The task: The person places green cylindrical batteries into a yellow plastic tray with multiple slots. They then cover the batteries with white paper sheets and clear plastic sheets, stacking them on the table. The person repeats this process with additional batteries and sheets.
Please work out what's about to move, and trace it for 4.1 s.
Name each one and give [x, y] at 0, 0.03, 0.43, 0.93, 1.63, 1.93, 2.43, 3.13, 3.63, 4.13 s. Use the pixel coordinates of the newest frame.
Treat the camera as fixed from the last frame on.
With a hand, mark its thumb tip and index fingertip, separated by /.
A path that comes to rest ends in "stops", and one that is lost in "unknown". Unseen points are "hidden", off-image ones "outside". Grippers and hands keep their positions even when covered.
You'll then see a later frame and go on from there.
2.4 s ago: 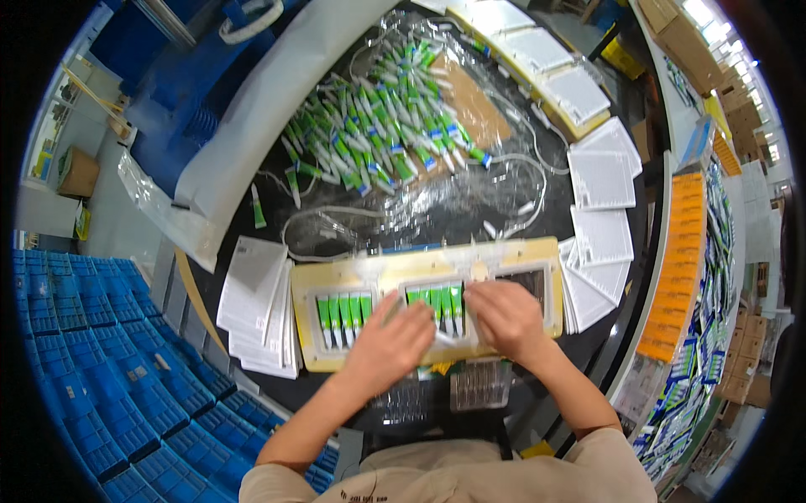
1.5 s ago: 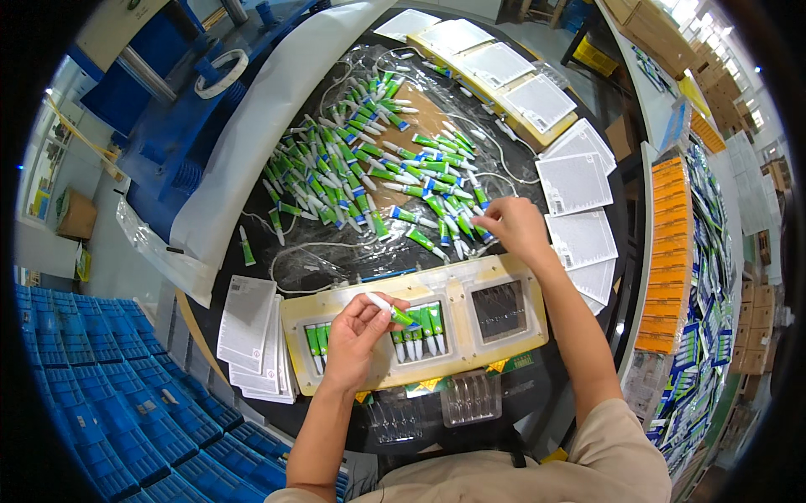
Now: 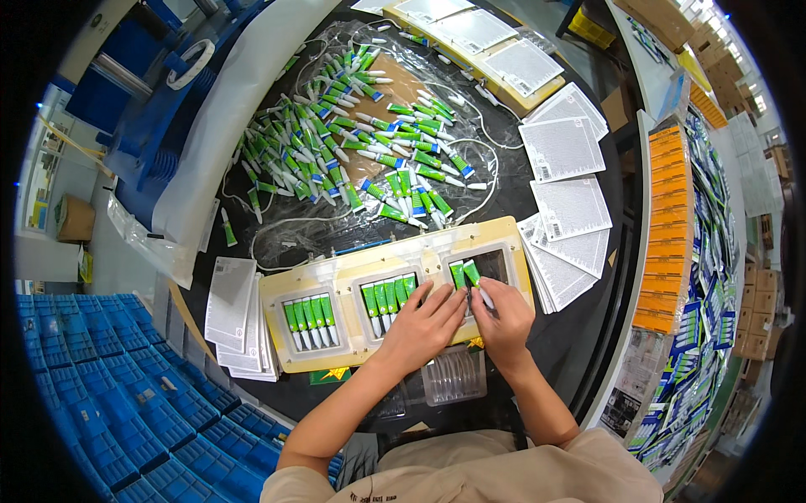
green tube with white cap: [440, 202] [440, 202] [441, 204] [491, 284] [480, 275] stops
green tube with white cap: hidden hidden hidden [414, 250] [500, 280] [497, 277] [497, 266] [491, 280] stops
green tube with white cap: hidden hidden hidden [428, 205] [437, 206] [547, 267] [522, 273] [497, 268] [501, 279] [501, 279]
left hand: [455, 319]/[461, 300] [455, 319]/[462, 300] [393, 234]/[411, 213] [404, 254]/[415, 236] [498, 312]/[508, 297] [502, 322]/[496, 286] [491, 329]/[494, 281] [483, 333]/[477, 282] [481, 330]/[473, 280] [343, 333]/[325, 306]
right hand: [476, 293]/[484, 282] [475, 293]/[483, 281] [441, 204]/[455, 199] [500, 301]/[493, 284] [446, 209]/[443, 203] [540, 271]/[545, 258] [521, 291]/[525, 278] [495, 296]/[495, 273] [493, 292]/[492, 264] [573, 202]/[596, 185]

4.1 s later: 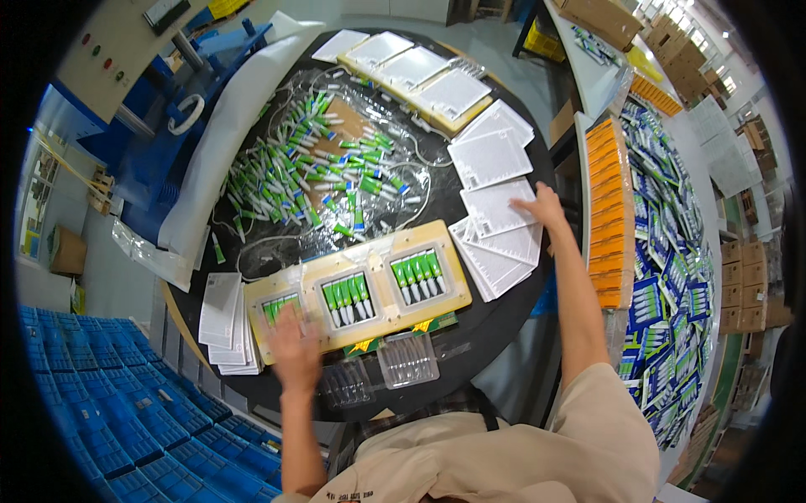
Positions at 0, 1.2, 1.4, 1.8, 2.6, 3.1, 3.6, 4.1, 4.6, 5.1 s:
white printed backing card: [499, 207] [367, 299] [370, 297] [349, 309] [347, 308] stops
white printed backing card: [219, 308] [237, 312] [233, 311] [287, 322] [286, 314] [287, 321] [287, 320] [282, 315] stops
white printed backing card: hidden [506, 230] [506, 230] [506, 230] [506, 230] [502, 235] [506, 240] [506, 238] [484, 241] [563, 263]
white printed backing card: hidden hidden hidden hidden hidden hidden [460, 277] [460, 277] [460, 277] [477, 253]
left hand: [313, 330]/[296, 307] [261, 350]/[244, 328] [245, 344]/[238, 321] [308, 356]/[300, 331] [324, 337]/[300, 302] [318, 322]/[296, 286] [313, 316]/[300, 284] [314, 316]/[295, 288] [382, 333]/[382, 303] [481, 290]/[476, 275]
right hand: [513, 205]/[536, 187] [380, 324]/[388, 311] [381, 322]/[386, 312] [384, 336]/[382, 319] [352, 294]/[351, 261] [529, 253]/[506, 229] [534, 259]/[504, 240] [529, 264]/[509, 241] [505, 281]/[492, 253] [565, 294]/[569, 269]

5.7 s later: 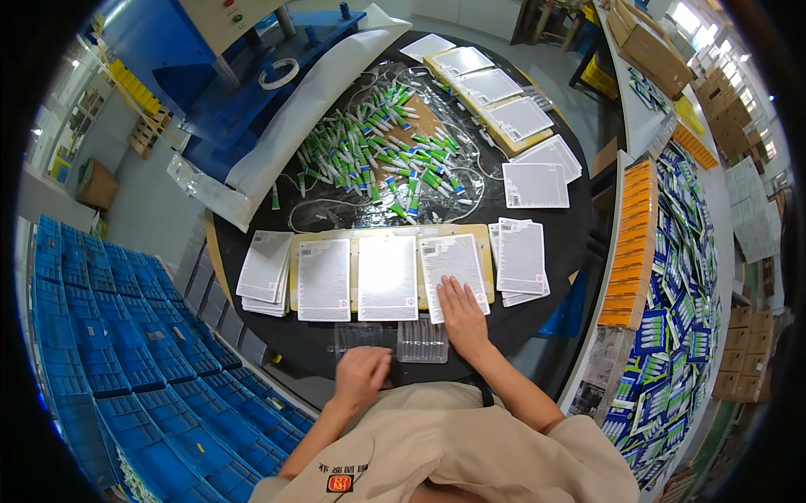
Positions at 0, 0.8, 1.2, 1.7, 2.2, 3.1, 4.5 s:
white printed backing card: [453, 274] [457, 269] [462, 64] stops
round black turntable: [389, 199] [389, 199] [389, 199] [389, 199] [388, 188] [397, 180] [406, 189]
sealed blister packs of tubes: [490, 86] [490, 86] [490, 86] [490, 86] [490, 86] [409, 264] [411, 301]
left hand: [391, 358]/[391, 353] [393, 342]/[390, 316] [392, 309]/[383, 276] [280, 376]/[294, 371] [304, 392]/[322, 387] [227, 311]/[250, 303] [474, 285]/[472, 278]
right hand: [448, 308]/[443, 283] [431, 291]/[440, 252] [526, 233]/[538, 220] [580, 251]/[573, 253] [481, 365]/[478, 374] [384, 313]/[385, 287] [483, 323]/[480, 312]

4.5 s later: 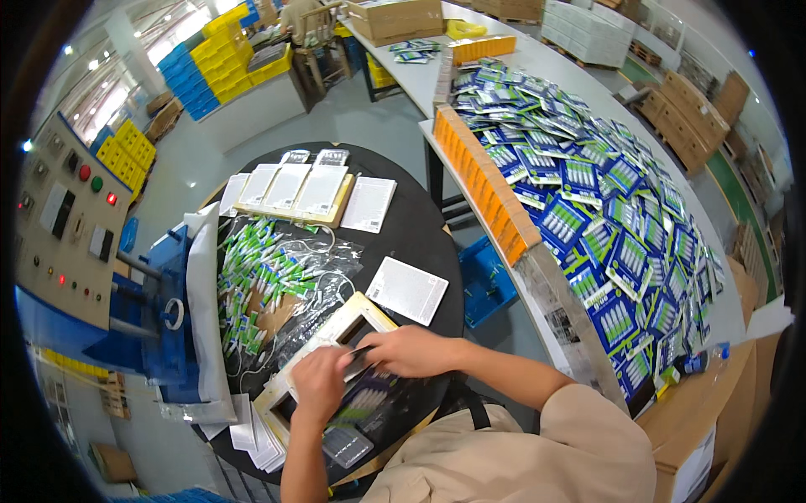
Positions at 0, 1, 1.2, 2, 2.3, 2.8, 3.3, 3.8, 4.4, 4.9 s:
stack of clear plastic blisters: hidden [282, 459] [281, 455] [242, 481] [252, 470] [366, 428] [390, 398] [384, 402] [385, 396] [372, 420]
small stack of clear plastic blisters: hidden hidden hidden hidden [260, 458] [290, 486] [254, 480] stops
stack of clear plastic blisters: [345, 444] [345, 444] [345, 444] [345, 444] [345, 444] [345, 444] [345, 444] [347, 435] [353, 419] [361, 422]
left hand: [343, 355]/[339, 351] [287, 463]/[294, 470] [287, 456]/[294, 463] [248, 497]/[235, 474] [250, 483]/[236, 451] [284, 497]/[284, 492] [266, 498]/[265, 499] [389, 445]/[370, 439] [379, 438]/[369, 434] [372, 441]/[371, 440]
right hand: [385, 368]/[377, 362] [312, 462]/[303, 469] [317, 481]/[307, 486] [259, 492]/[256, 486] [255, 465]/[251, 459] [414, 432]/[405, 428] [414, 410]/[405, 409] [406, 408]/[404, 403] [400, 401]/[399, 398] [346, 364]/[345, 363]

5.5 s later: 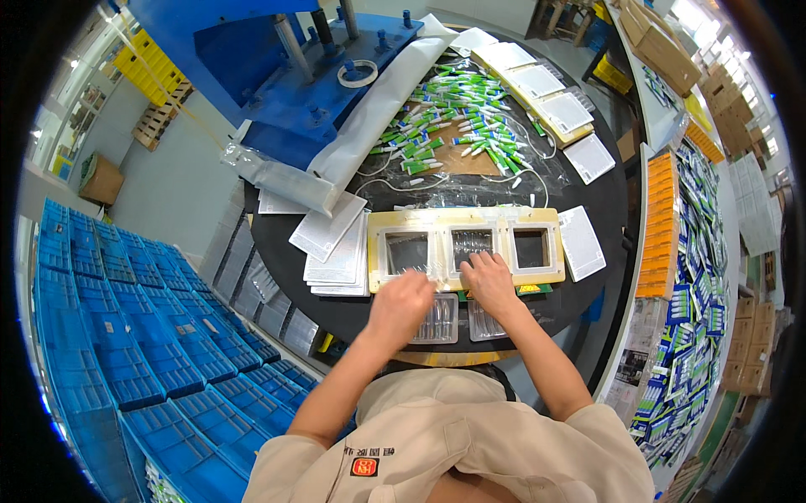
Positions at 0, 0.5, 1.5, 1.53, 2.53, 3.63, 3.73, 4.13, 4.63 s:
clear plastic blister: [472, 249] [472, 250] [472, 250] [472, 250] [470, 257] [459, 320] [466, 322] [492, 348] [470, 249]
clear plastic blister: hidden hidden [506, 307] [512, 300] [532, 246] stops
left hand: [427, 300]/[429, 294] [409, 277]/[409, 273] [437, 297]/[431, 282] [438, 302]/[432, 286] [448, 262]/[452, 258] [470, 282]/[469, 299] [477, 284]/[475, 300] [506, 314]/[534, 322] [499, 348]/[504, 331]
right hand: [472, 277]/[472, 272] [489, 340]/[488, 323] [519, 328]/[518, 322] [527, 318]/[526, 313] [544, 261]/[545, 254] [528, 273]/[519, 253] [533, 270]/[526, 248] [508, 337]/[489, 330] [482, 247]/[494, 241]

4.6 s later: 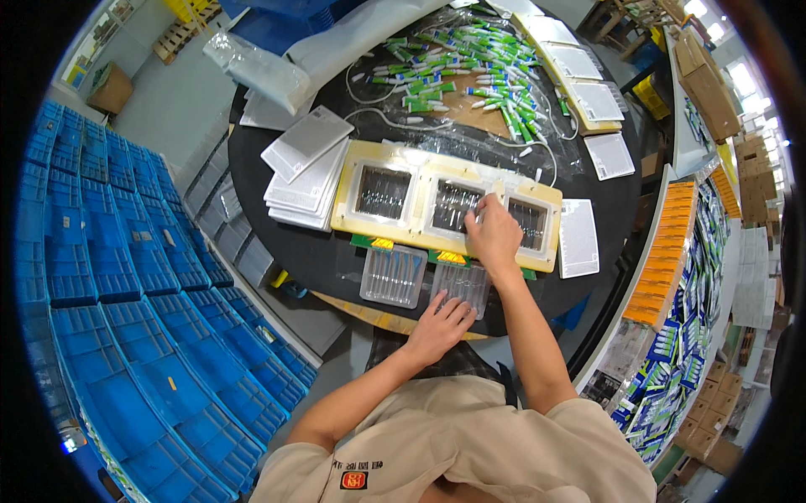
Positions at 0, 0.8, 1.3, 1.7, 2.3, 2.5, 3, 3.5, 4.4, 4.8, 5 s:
stack of clear plastic blisters: [460, 288] [477, 303] [450, 287] stops
green tube with white cap: hidden hidden [427, 109] [424, 108] [377, 188] [369, 180] [361, 167] stops
green tube with white cap: hidden hidden hidden [403, 85] [392, 108] [336, 161] [377, 175] [377, 172] [371, 172] stops
green tube with white cap: hidden hidden hidden hidden [421, 88] [421, 88] [421, 98] [390, 196] [385, 191] stops
green tube with white cap: hidden hidden hidden hidden hidden hidden hidden hidden [411, 185] [402, 194] [402, 200]
green tube with white cap: hidden hidden hidden hidden [383, 80] [383, 80] [383, 80] [383, 80] [380, 73] [349, 182] [359, 187]
left hand: [463, 329]/[473, 311] [456, 306]/[464, 296] [405, 303]/[398, 277] [405, 110]/[410, 101] [388, 129]/[392, 119] [338, 190]/[344, 169] [388, 222]/[394, 209] [385, 228]/[383, 209] [383, 93]/[387, 88] [350, 193]/[352, 177] [361, 205]/[357, 185]
right hand: [471, 211]/[486, 207] [500, 329]/[483, 315] [455, 318]/[456, 293] [440, 123]/[437, 110] [373, 220]/[373, 204] [360, 219]/[361, 200] [417, 111]/[421, 96] [408, 237]/[400, 221] [419, 193]/[413, 180] [403, 221]/[400, 201] [404, 232]/[398, 212]

